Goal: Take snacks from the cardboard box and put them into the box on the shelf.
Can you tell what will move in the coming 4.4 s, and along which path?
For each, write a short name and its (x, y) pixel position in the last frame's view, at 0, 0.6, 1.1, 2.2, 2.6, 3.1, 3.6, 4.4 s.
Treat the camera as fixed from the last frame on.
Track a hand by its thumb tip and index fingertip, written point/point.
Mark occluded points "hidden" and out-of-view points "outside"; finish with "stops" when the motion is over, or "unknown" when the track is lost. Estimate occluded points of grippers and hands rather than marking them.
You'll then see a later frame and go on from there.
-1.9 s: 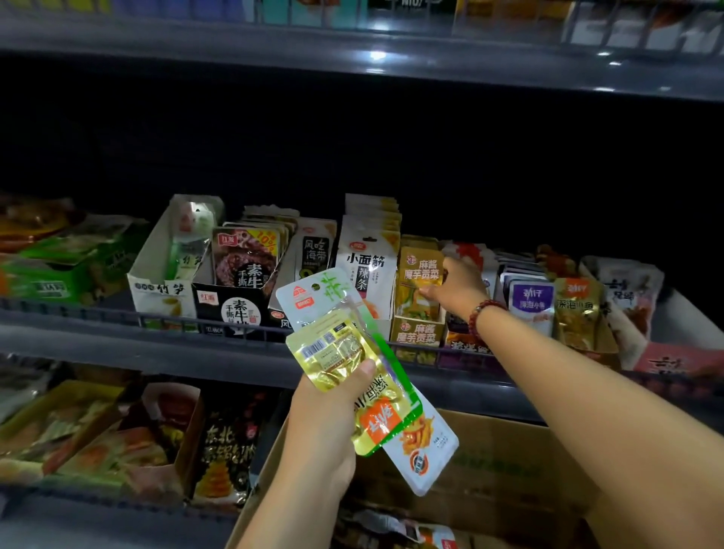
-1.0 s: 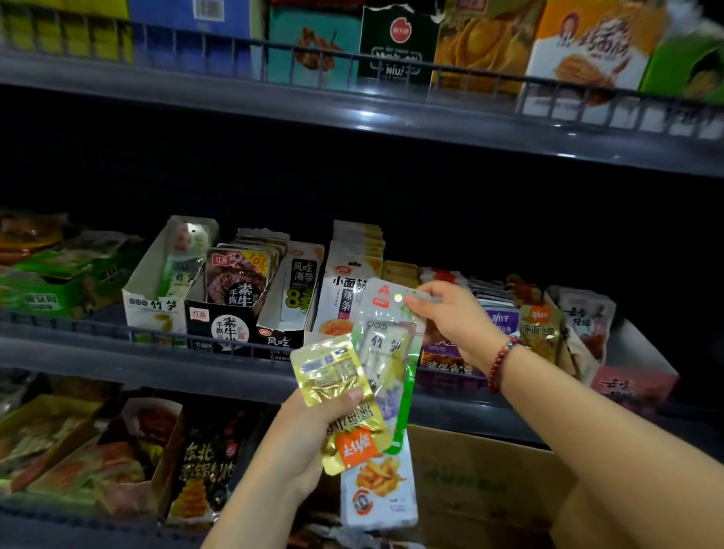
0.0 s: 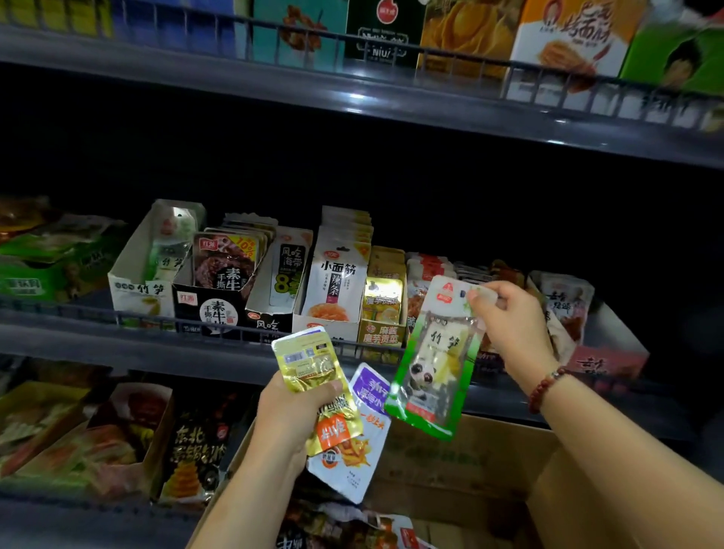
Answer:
green bamboo shoot packet: (437, 357) (390, 472) (404, 401) (381, 394) (302, 390) (192, 346) (163, 227) (165, 257)
purple and white fish snack packets: (356, 439) (374, 414) (391, 423) (330, 380) (247, 388) (136, 347) (120, 332) (144, 330)
gold fish snack packet: (317, 391) (318, 386) (354, 400) (292, 363) (220, 360) (97, 329) (65, 335) (97, 329)
left hand: (345, 386)/(328, 370) (342, 376)/(330, 363) (381, 399)/(363, 376) (322, 364)/(307, 339) (260, 357)/(244, 335) (147, 316)/(119, 304) (96, 314)/(71, 307) (126, 313)/(100, 303)
right hand: (473, 289)/(471, 293) (410, 383)/(405, 387) (400, 370)/(400, 372) (382, 305)/(376, 310) (303, 297)/(296, 302) (198, 296)/(202, 290) (192, 196)/(198, 194) (184, 237)/(191, 242)

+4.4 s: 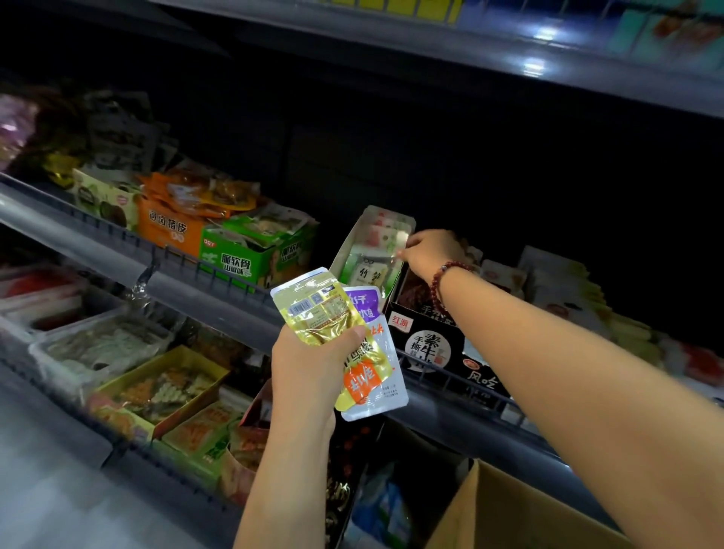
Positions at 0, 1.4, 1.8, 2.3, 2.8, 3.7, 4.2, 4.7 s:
purple and white fish snack packets: (379, 353) outside outside outside outside outside outside outside
gold fish snack packet: (333, 337) outside outside outside outside outside outside outside
left hand: (362, 327)/(343, 309) outside outside outside outside outside outside outside
right hand: (389, 249)/(398, 257) outside outside outside outside outside outside outside

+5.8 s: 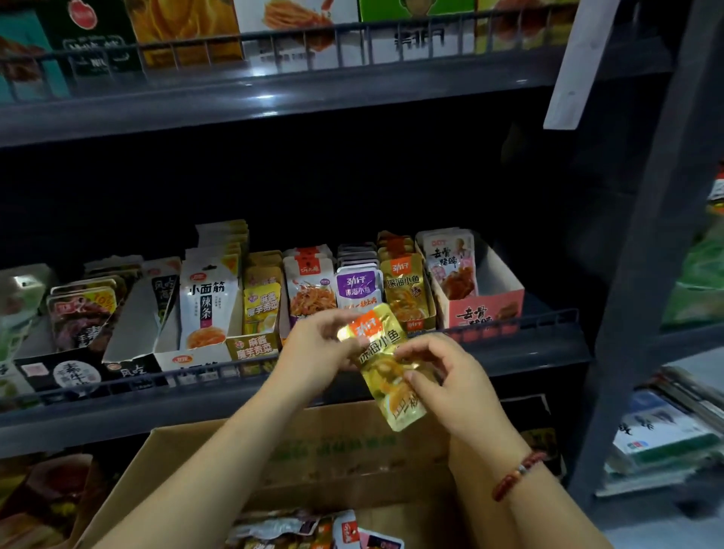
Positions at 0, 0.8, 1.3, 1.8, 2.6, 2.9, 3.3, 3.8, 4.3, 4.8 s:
gold fish snack packet: (387, 366) (414, 293) stops
pink and white pork trotter packets: (381, 541) (381, 541) (381, 541) (381, 541) (381, 541) outside outside outside outside outside
left hand: (364, 338)/(363, 309) (398, 272)/(411, 255) (416, 315)/(417, 314) (414, 352)/(422, 330) (360, 548)/(357, 528) outside outside outside outside outside
right hand: (406, 372)/(393, 355) (428, 367)/(428, 321) (428, 368)/(431, 322) (430, 389)/(425, 339) (426, 501)/(409, 491) (425, 500)/(410, 489) (426, 498)/(411, 490) (429, 497)/(416, 498) (428, 494)/(417, 502) (428, 495)/(421, 506)

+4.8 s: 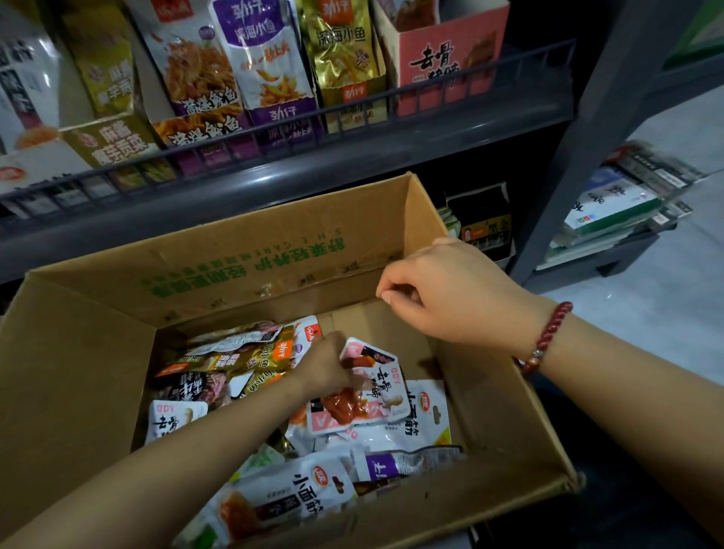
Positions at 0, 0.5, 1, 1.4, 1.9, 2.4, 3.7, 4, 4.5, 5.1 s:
pink and white pork trotter packets: (359, 391) (373, 418) (357, 406) (263, 319) (81, 339) (174, 283) (196, 261) (222, 253) (209, 227) (339, 149)
white spicy gluten strip packet: (396, 423) (426, 418) (410, 373) (253, 217) outside outside outside hidden hidden (122, 43)
left hand: (372, 384)/(348, 358) (385, 406)/(375, 383) (377, 385)/(375, 365) (284, 278)/(284, 259) (206, 267)/(187, 231) (162, 271)/(198, 257) (143, 268)/(124, 231) (204, 290)/(220, 245) (191, 261)/(183, 215) (311, 197)/(284, 152)
right hand: (376, 282)/(370, 295) (378, 282)/(371, 296) (379, 279)/(374, 295) (350, 281)/(353, 272) (220, 278)/(252, 272) (276, 261)/(291, 240) (291, 248)/(288, 246) (297, 221)/(287, 183) (276, 235)/(267, 210) (333, 184)/(333, 136)

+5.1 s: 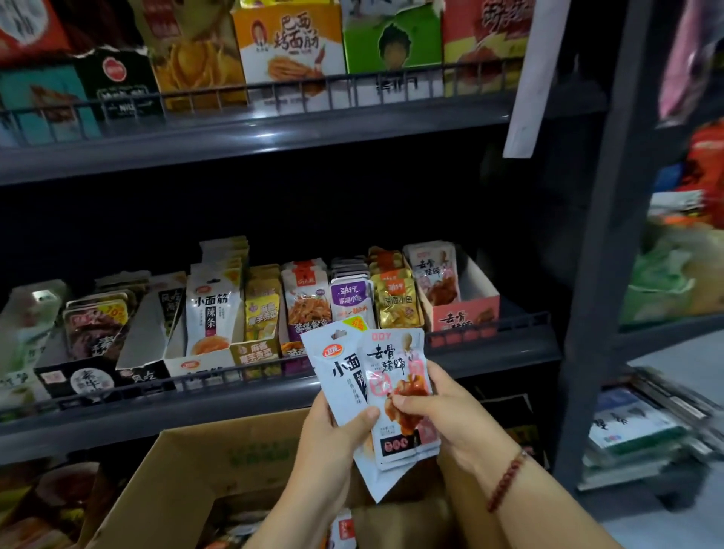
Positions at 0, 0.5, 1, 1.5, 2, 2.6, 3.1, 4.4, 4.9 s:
pink and white pork trotter packets: (400, 396) (420, 366) (441, 269) (440, 280) (444, 283) (438, 282) stops
white spicy gluten strip packet: (351, 391) (371, 358) (375, 309) (377, 313) (385, 316) (383, 327) (344, 355) (217, 321) (211, 318)
left hand: (377, 411)/(365, 381) (396, 374)/(387, 345) (383, 305)/(372, 287) (384, 311)/(371, 293) (390, 314)/(380, 296) (387, 323)/(375, 303) (338, 353)/(335, 341) (204, 397)/(204, 355) (203, 393)/(202, 354)
right hand: (390, 401)/(392, 370) (423, 317)/(413, 328) (446, 234)/(440, 241) (436, 257)/(437, 260) (444, 284)/(455, 256) (446, 273)/(450, 274) (365, 307)/(362, 300) (226, 305)/(236, 278) (195, 310)/(220, 280)

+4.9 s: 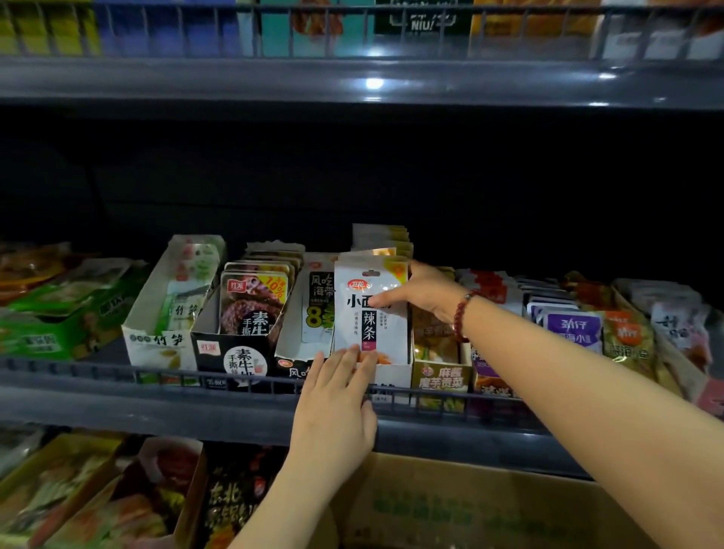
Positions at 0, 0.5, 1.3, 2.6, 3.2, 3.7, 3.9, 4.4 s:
left hand: (363, 412)/(366, 361) (362, 410)/(367, 367) (363, 412)/(367, 372) outside outside outside outside outside
right hand: (364, 304)/(383, 274) (367, 323)/(389, 280) (369, 317)/(388, 299) outside outside outside outside outside

